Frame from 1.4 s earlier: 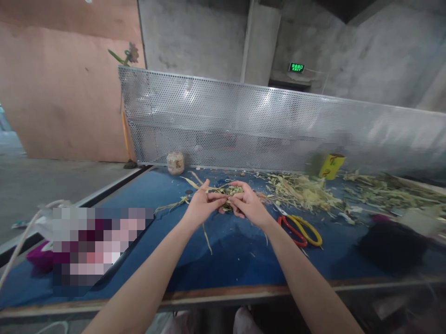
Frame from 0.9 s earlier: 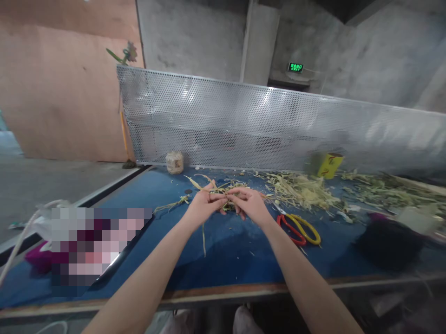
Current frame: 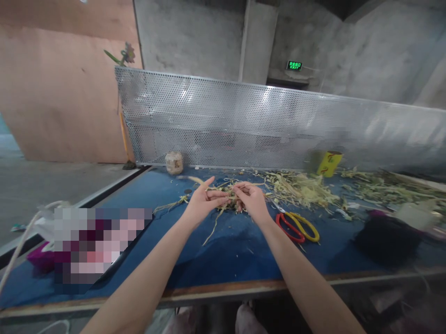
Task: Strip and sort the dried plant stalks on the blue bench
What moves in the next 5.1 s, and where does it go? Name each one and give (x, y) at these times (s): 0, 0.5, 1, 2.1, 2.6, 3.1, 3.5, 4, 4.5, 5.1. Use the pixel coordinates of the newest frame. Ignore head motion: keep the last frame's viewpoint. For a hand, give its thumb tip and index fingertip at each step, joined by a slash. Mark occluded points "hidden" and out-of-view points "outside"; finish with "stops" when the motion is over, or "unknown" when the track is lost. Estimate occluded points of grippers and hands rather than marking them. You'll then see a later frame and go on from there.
dried plant stalk with thin pale leaves: (229, 193) (218, 194) (224, 191) (224, 194) (222, 198) (224, 197) (228, 194) (222, 192) (225, 193) (225, 194)
left hand: (229, 199)/(216, 177) (219, 192)/(207, 180) (223, 194)/(209, 179) (221, 195)/(214, 186) (221, 194)/(219, 191) (223, 197)/(217, 184) (227, 199)/(220, 183) (224, 197)/(218, 186) (230, 205)/(220, 182) (226, 192)/(222, 183)
right hand: (232, 187)/(233, 191) (223, 204)/(218, 201) (230, 191)/(229, 192) (228, 198)/(225, 191) (225, 203)/(222, 198) (226, 199)/(226, 207) (227, 193)/(229, 208) (231, 195)/(227, 194) (225, 198)/(228, 186) (229, 195)/(223, 193)

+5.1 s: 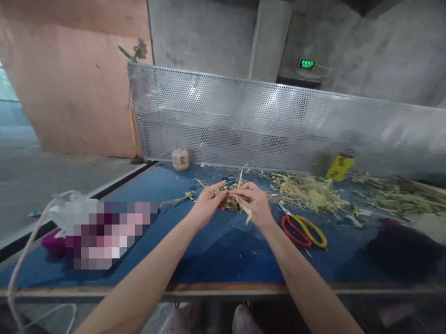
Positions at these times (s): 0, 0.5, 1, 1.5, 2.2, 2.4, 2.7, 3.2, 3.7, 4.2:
left hand: (231, 191)/(227, 181) (233, 194)/(230, 185) (232, 198)/(231, 189) (232, 200)/(234, 193) (231, 200)/(232, 190) (232, 200)/(234, 190) (230, 203)/(234, 189) (233, 202)/(236, 189) (235, 201)/(234, 190) (228, 194)/(229, 187)
right hand: (234, 193)/(229, 191) (238, 195)/(225, 193) (234, 198)/(236, 207) (232, 198)/(233, 208) (239, 198)/(247, 207) (240, 197)/(248, 206) (240, 197)/(248, 206) (239, 198)/(246, 208) (235, 197)/(240, 186) (228, 207)/(229, 184)

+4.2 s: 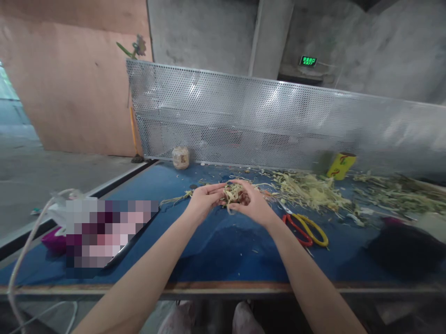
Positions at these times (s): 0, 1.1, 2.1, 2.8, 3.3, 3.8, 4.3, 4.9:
dried plant stalk with thin pale leaves: (231, 195) (235, 190) (237, 190) (243, 183) (242, 182) (235, 191) stops
left hand: (228, 193)/(229, 186) (232, 195)/(226, 177) (231, 194)/(228, 177) (232, 195)/(229, 176) (224, 192)/(224, 171) (233, 191)/(216, 161) (233, 193)/(215, 164) (234, 199)/(218, 165)
right hand: (228, 205)/(230, 182) (241, 187)/(247, 185) (241, 188)/(242, 185) (247, 182)/(248, 182) (245, 185)/(245, 183) (231, 198)/(229, 194) (231, 197)/(233, 186) (236, 194)/(231, 183)

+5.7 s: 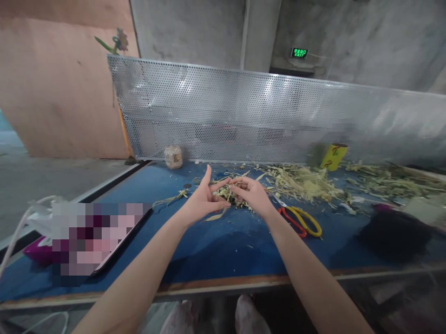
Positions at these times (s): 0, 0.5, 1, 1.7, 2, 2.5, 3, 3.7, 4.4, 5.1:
left hand: (230, 204)/(208, 163) (228, 192)/(205, 167) (228, 195)/(211, 166) (228, 192)/(210, 169) (227, 192)/(208, 168) (222, 186)/(207, 170) (226, 196)/(195, 166) (225, 189)/(205, 163) (229, 198)/(193, 164) (229, 193)/(199, 166)
right hand: (229, 187)/(230, 186) (229, 186)/(221, 184) (229, 191)/(221, 187) (227, 195)/(235, 162) (232, 192)/(229, 172) (228, 195)/(228, 186) (224, 195)/(223, 196) (227, 191)/(230, 193) (227, 188)/(231, 189) (229, 186)/(228, 187)

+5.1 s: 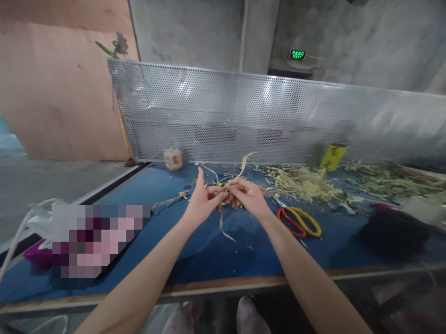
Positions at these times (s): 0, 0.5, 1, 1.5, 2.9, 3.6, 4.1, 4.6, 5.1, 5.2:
dried plant stalk with thin pale leaves: (226, 189) (229, 188) (225, 191) (225, 189) (226, 196) (224, 199) (224, 196) (228, 195) (221, 197) (222, 197)
left hand: (228, 194)/(198, 168) (230, 195)/(206, 166) (228, 196)/(203, 165) (225, 189)/(199, 165) (224, 204)/(198, 170) (226, 209)/(200, 169) (226, 201)/(205, 177) (228, 205)/(217, 183) (224, 203)/(194, 173) (223, 202)/(191, 172)
right hand: (229, 187)/(227, 188) (230, 185)/(230, 187) (227, 192)/(227, 192) (230, 190)/(232, 196) (230, 201)/(227, 199) (220, 203)/(224, 205) (224, 194)/(226, 195) (225, 190)/(232, 195) (221, 198)/(219, 194) (220, 202)/(217, 198)

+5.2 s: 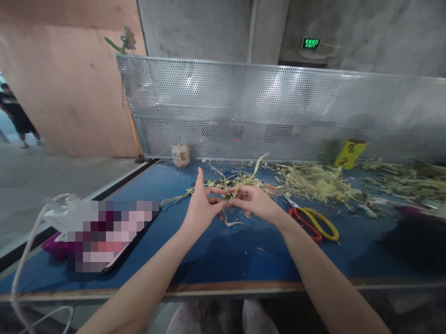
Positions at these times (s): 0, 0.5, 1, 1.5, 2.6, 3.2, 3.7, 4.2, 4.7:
dried plant stalk with thin pale leaves: (231, 196) (229, 199) (231, 195) (229, 194) (222, 189) (224, 194) (229, 195) (227, 191) (221, 196)
left hand: (232, 201)/(198, 169) (234, 208)/(204, 176) (236, 205)/(208, 178) (228, 195)/(213, 180) (224, 193)/(204, 172) (225, 199)/(210, 171) (232, 202)/(222, 177) (223, 194)/(211, 175) (222, 198)/(220, 177)
right hand: (229, 201)/(226, 196) (229, 202)/(230, 203) (232, 193)/(235, 189) (230, 211)/(224, 197) (230, 199)/(233, 203) (233, 196)/(229, 197) (231, 195)/(230, 197) (236, 195)/(233, 196) (228, 200)/(224, 203)

